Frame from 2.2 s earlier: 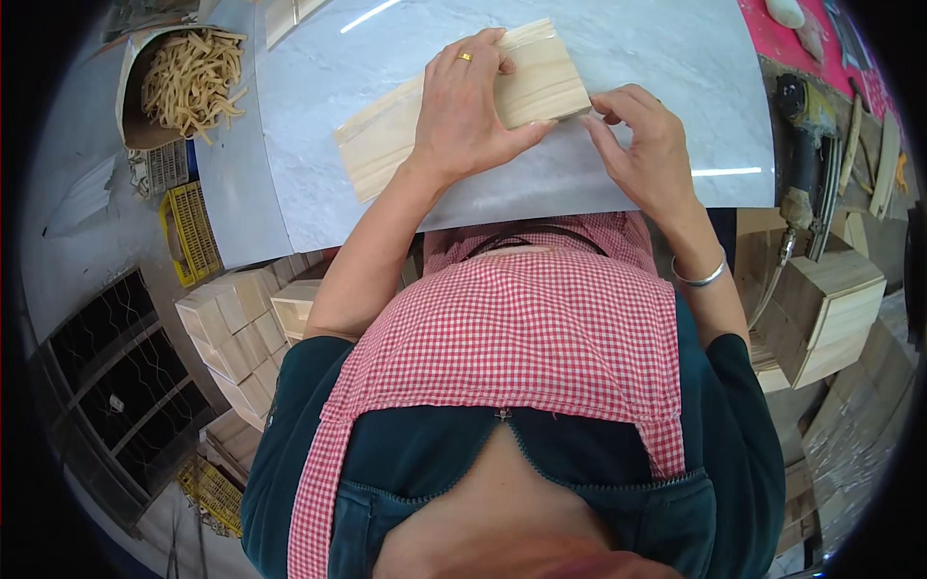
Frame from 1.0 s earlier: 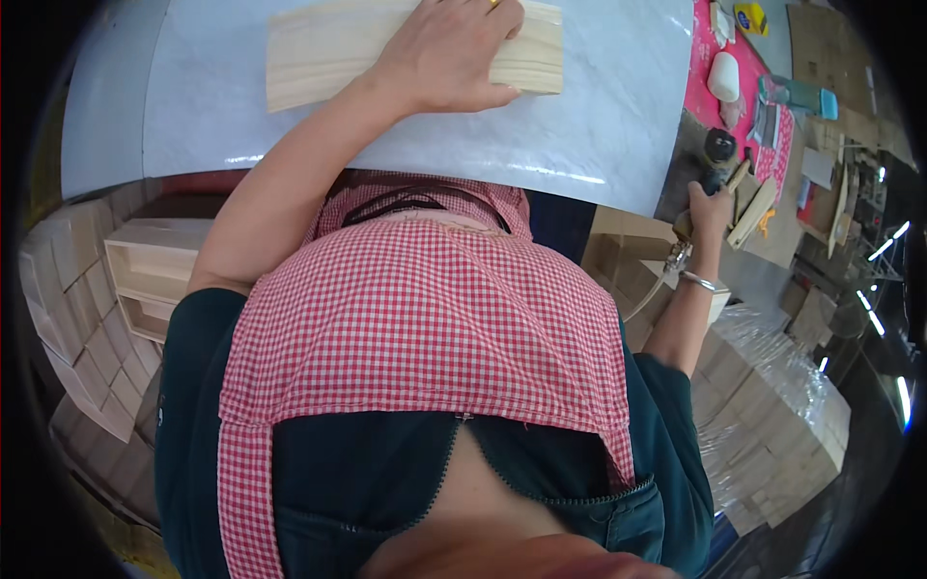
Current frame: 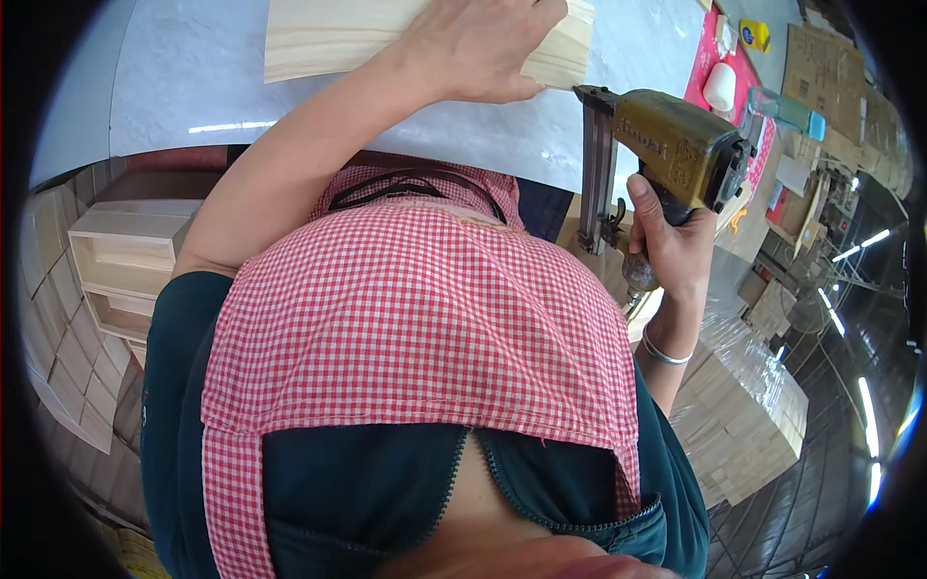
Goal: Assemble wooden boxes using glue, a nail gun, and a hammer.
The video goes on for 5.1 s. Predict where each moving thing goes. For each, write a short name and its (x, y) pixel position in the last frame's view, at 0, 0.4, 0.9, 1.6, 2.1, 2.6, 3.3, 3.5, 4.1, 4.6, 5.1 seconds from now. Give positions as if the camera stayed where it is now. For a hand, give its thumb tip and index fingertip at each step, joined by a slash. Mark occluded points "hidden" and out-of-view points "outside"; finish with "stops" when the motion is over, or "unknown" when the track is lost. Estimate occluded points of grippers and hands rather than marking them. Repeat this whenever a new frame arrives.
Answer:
wooden box with bottom panel: (427, 36) (430, 37) (431, 38) (425, 35) (424, 33) (487, 14) (499, 14) (482, 9) outside outside outside
pneumatic nail gun: (666, 162) (680, 132) (687, 113) (684, 57) (700, 78) (661, 121) (649, 114) (645, 98) (510, 71) (493, 23) outside
left hand: (541, 87)/(527, 36) (542, 79)/(541, 26) (543, 76)/(548, 22) (541, 81)/(542, 26) (433, 75)/outside (398, 67)/outside (401, 76)/(389, 9) (385, 72)/(386, 4) (419, 62)/outside (421, 46)/outside (436, 34)/outside
right hand: (630, 183)/(642, 178) (647, 142)/(652, 153) (661, 127)/(663, 141) (663, 78)/(668, 96) (674, 100)/(680, 118) (636, 142)/(643, 146) (623, 139)/(637, 145) (618, 134)/(636, 132) (523, 122)/(546, 110) (521, 91)/(548, 78) (511, 60)/(542, 47)

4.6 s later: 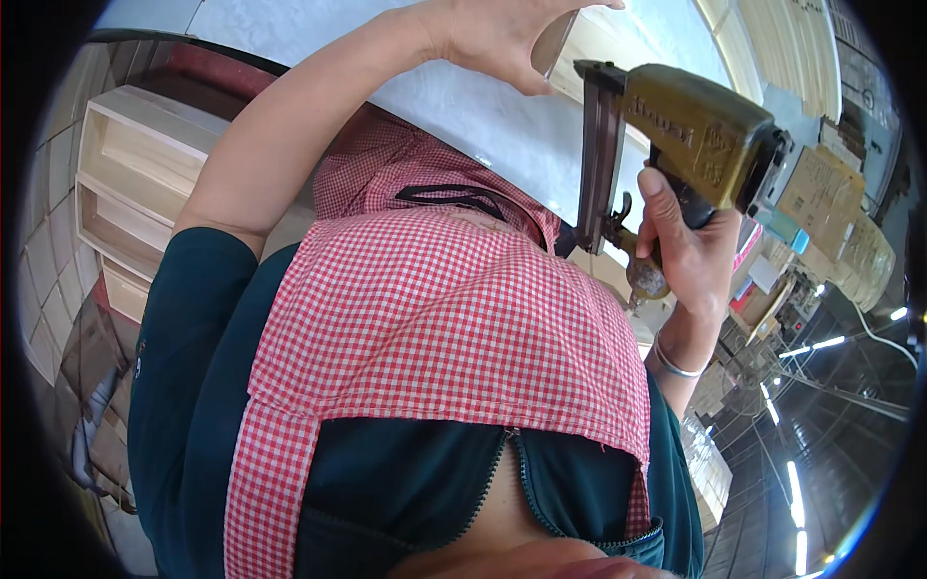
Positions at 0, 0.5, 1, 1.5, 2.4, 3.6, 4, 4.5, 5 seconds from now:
wooden box with bottom panel: (616, 58) (606, 62) (602, 80) (597, 78) (600, 74) (621, 97) outside outside (115, 329)
pneumatic nail gun: (681, 149) (680, 120) (717, 71) (704, 50) (729, 69) (772, 154) (728, 242) (696, 253) (707, 283)
left hand: (553, 92)/(601, 11) (568, 88)/(621, 2) (582, 25)/outside (568, 15)/outside (566, 14)/outside (589, 110)/(643, 66) outside outside (138, 291)/(118, 275)
right hand: (637, 177)/(648, 169) (639, 151)/(653, 145) (685, 109)/(691, 117) (678, 88)/(686, 103) (694, 98)/(695, 114) (733, 158)/(733, 171) (699, 244)/(717, 238) (685, 226)/(695, 233) (715, 143)/(720, 145)

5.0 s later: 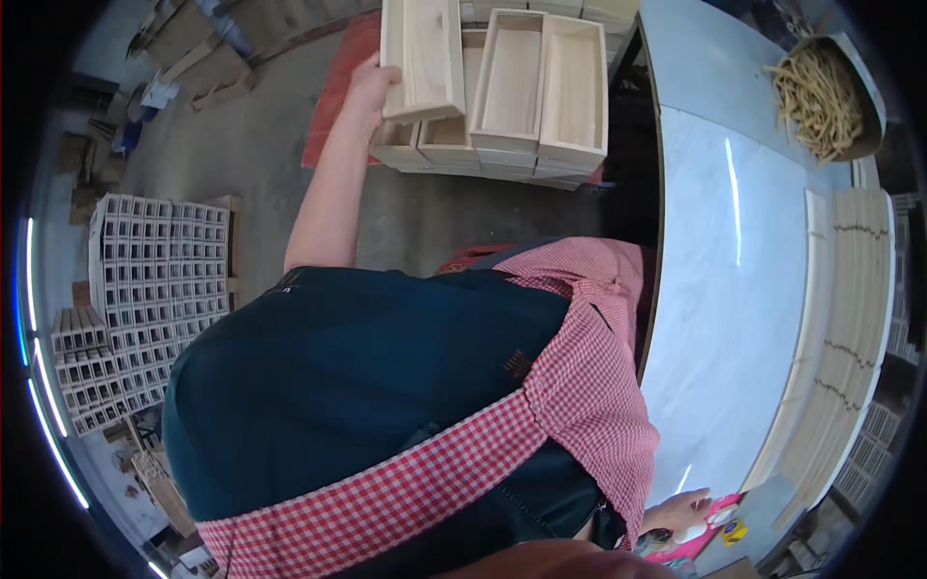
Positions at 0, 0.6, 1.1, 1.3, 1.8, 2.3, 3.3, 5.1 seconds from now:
wooden box with bottom panel: (423, 51) (422, 73) stops
pneumatic nail gun: (655, 540) (655, 540) (655, 540) (655, 540) (655, 540) (655, 540) (655, 540) (672, 518)
grooved wooden strip folding into a box frame: (797, 362) (797, 362) (799, 360) (789, 336) (790, 343) (769, 378) (724, 387) (759, 423)
left hand: (400, 79)/(407, 55) (390, 99)/(391, 92) (481, 30)/outside (666, 110)/(690, 81) (795, 199)/(813, 215) (746, 252)/(758, 257) (671, 337)/(734, 321) (723, 393)/(755, 354)
right hand: (708, 493)/(706, 500) (695, 462)/(703, 462) (738, 463)/(754, 460) (735, 458)/(745, 451) (723, 475)/(737, 469) (695, 465)/(705, 455) (688, 378)/(697, 383) (641, 509)/(652, 517)

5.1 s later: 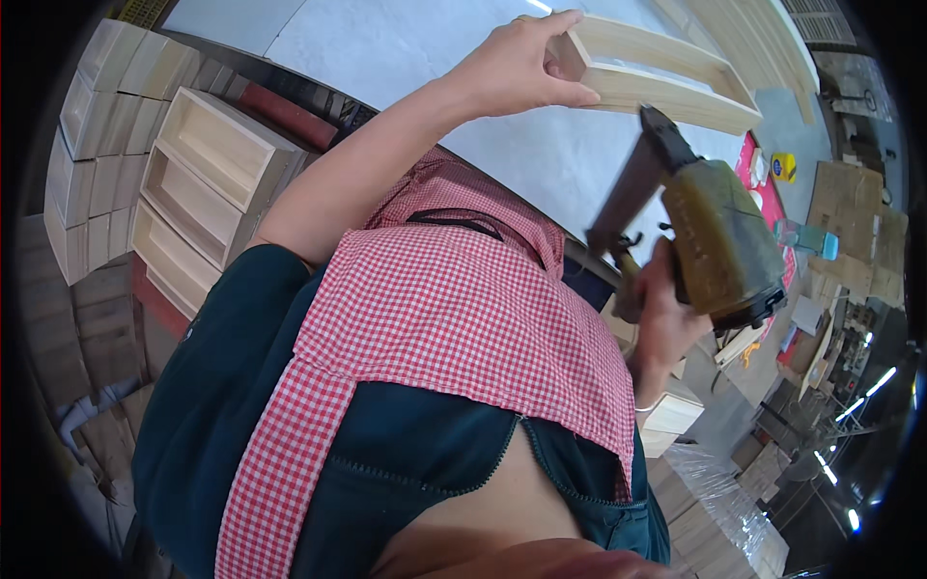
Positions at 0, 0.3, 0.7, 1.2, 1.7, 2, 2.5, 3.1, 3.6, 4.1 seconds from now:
pneumatic nail gun: (695, 232) (670, 209) (664, 207) (671, 215) (698, 216) (894, 207) hidden hidden hidden (777, 235)
grooved wooden strip folding into a box frame: (655, 75) (664, 74) (658, 74) (653, 76) (631, 19) outside outside outside (581, 1) outside
left hand: (588, 97)/(577, 38) (584, 100)/(577, 37) (582, 102)/(574, 32) (587, 100)/(567, 32) (585, 11)/outside outside (638, 14)/outside (644, 21)/outside (645, 24)/outside outside
right hand: (661, 254)/(685, 243) (626, 217)/(641, 220) (623, 215)/(636, 214) (625, 222)/(642, 213) (647, 225)/(662, 211) (848, 257)/(875, 202) (828, 62)/(825, 63) (824, 55)/(817, 41) (817, 21)/(802, 19) (763, 259)/(780, 229)

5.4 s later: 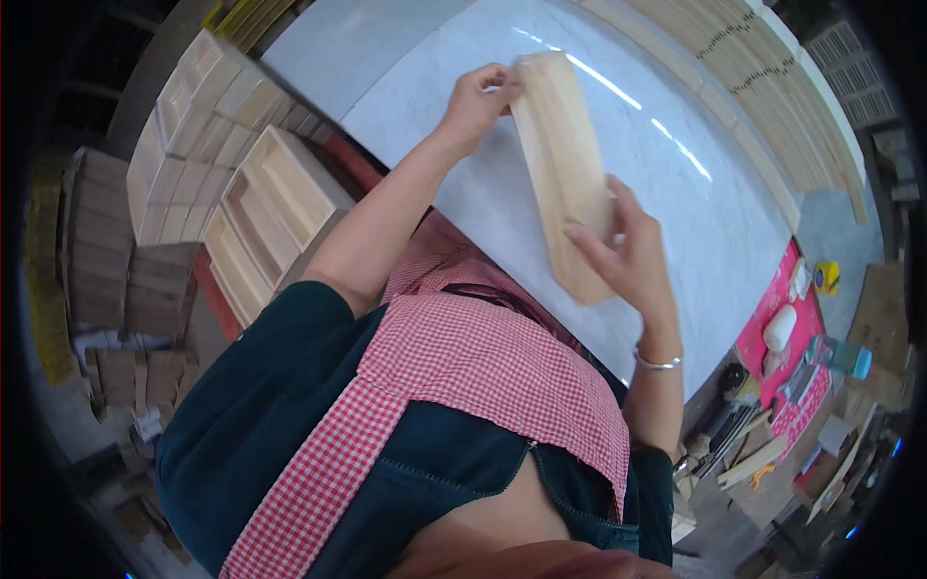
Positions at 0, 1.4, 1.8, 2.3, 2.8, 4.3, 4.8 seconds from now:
grooved wooden strip folding into a box frame: (565, 174) (624, 107) (632, 109) (633, 109) (634, 110) (671, 119) (631, 105)
wooden-handled hammer: (739, 436) (779, 423) (834, 301) (797, 216) (788, 220) (760, 325) (716, 347)
left hand: (514, 93)/(522, 84) (656, 53)/(649, 58) (678, 54)/(663, 61) (686, 56)/(667, 58) (687, 54)/(678, 68) (773, 81)/(746, 83) (671, 17)/(686, 27)
right hand: (573, 229)/(598, 183) (766, 419)/(762, 425) (807, 325)/(832, 301) (785, 243)/(803, 184) (784, 244)/(811, 194) (751, 335)/(755, 333) (715, 342)/(724, 356)

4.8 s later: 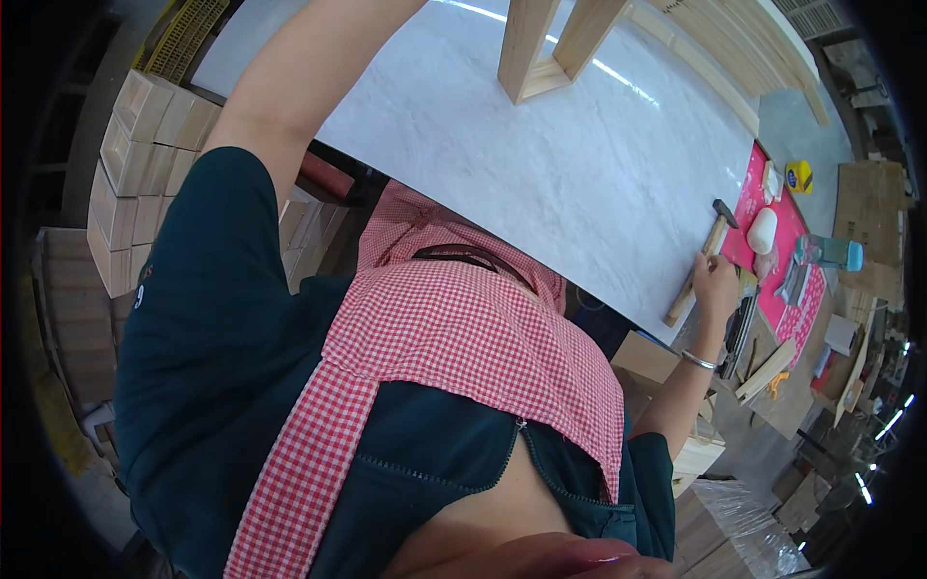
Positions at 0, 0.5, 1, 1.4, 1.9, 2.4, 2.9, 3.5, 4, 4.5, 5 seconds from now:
grooved wooden strip folding into a box frame: (558, 32) (534, 25) (483, 50) (487, 80) (483, 70) stops
left hand: outside outside outside (419, 60)/(403, 60) (561, 124)/(587, 86) (555, 124)/(575, 84) (548, 126)/(577, 87) (546, 129)/(576, 93) stops
right hand: (700, 258)/(713, 270) (526, 103)/(588, 49) (549, 118)/(568, 80) (575, 110)/(577, 128) (583, 111)/(583, 102) (563, 138)/(593, 93) (558, 141)/(584, 99) (559, 141)/(576, 104) (552, 142)/(569, 105) (538, 149)/(571, 115) (530, 159)/(564, 123)

